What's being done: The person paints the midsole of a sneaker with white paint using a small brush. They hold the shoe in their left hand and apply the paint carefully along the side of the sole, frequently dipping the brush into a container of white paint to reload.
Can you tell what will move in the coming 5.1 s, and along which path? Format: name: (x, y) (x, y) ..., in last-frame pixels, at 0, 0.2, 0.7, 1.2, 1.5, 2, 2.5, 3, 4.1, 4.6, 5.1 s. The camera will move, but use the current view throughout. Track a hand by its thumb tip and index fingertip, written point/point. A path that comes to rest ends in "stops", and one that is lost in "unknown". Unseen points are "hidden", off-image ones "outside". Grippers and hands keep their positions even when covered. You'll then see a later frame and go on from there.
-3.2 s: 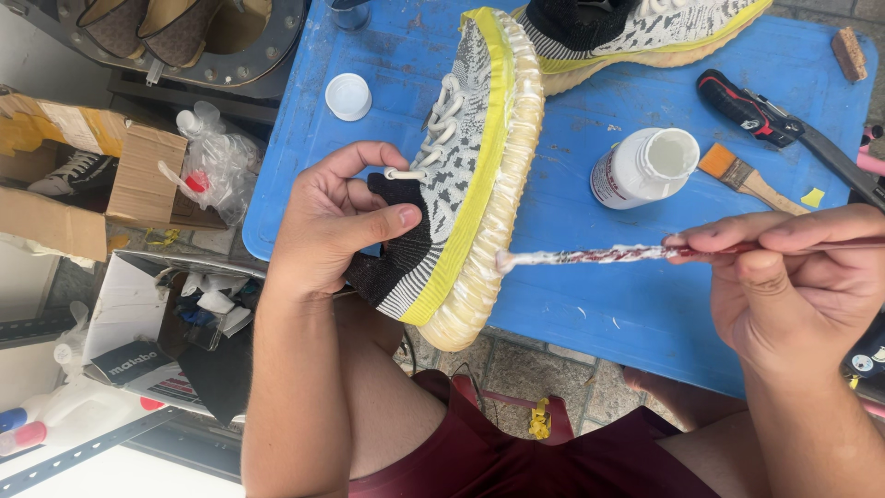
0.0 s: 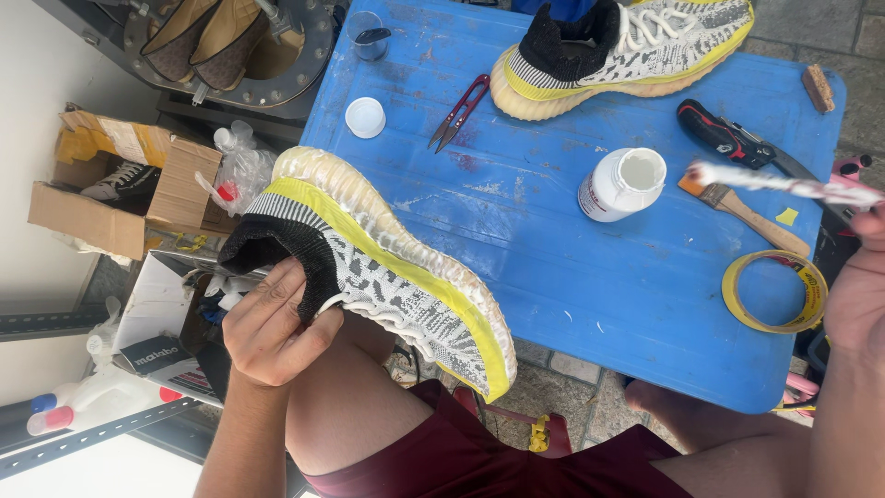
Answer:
black and white sneaker with yellow tape: (380, 274) (385, 274) (386, 273) (388, 275) (387, 275) (387, 274) (382, 277) (379, 274) (374, 279) (395, 278) (400, 297)
thin red paintbrush: hidden (748, 248) (658, 281) (655, 276) (645, 271) (605, 279) (618, 277) (667, 273) (729, 288) (812, 200) (805, 203)
left hand: (328, 290)/(335, 307) (336, 291)/(340, 306) (341, 291)/(342, 306) (344, 290)/(345, 307) (343, 290)/(344, 308) (339, 285)/(342, 306) (342, 284)/(334, 310) (336, 280)/(329, 306) (333, 283)/(324, 306) (350, 300)/(344, 310) (359, 294)/(346, 318)

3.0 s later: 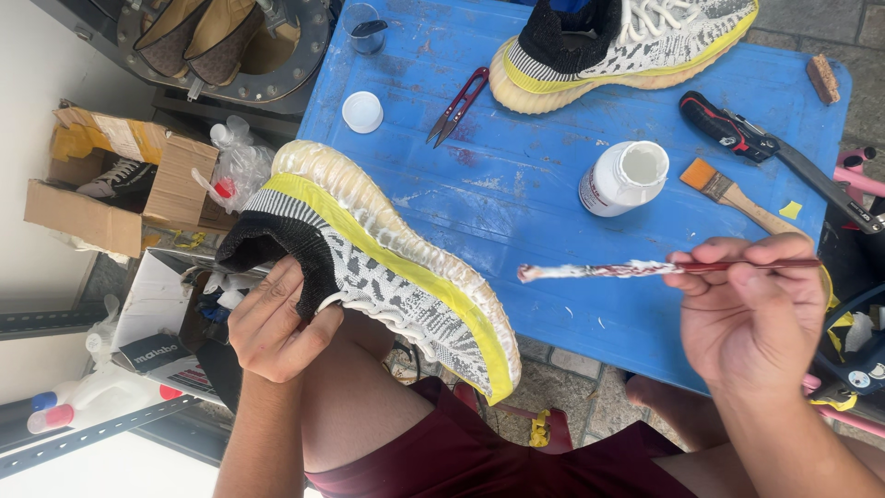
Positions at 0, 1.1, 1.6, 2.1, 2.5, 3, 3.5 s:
black and white sneaker with yellow tape: (379, 271) (374, 277) (395, 276) (400, 295) (399, 297) (425, 286) (440, 271)
thin red paintbrush: (671, 268) (733, 283) (817, 193) (812, 197) (818, 194) (700, 146) (702, 174)
left hand: (336, 278)/(329, 305) (333, 281)/(324, 304) (350, 298)/(344, 308) (359, 292)/(346, 316) (358, 291)/(345, 316) (369, 298)/(373, 294) (381, 284)/(387, 277)
right hand: (743, 271)/(749, 276) (818, 273)/(821, 274) outside (838, 217)/(880, 211) (833, 204)/outside (677, 156)/(712, 138) unknown

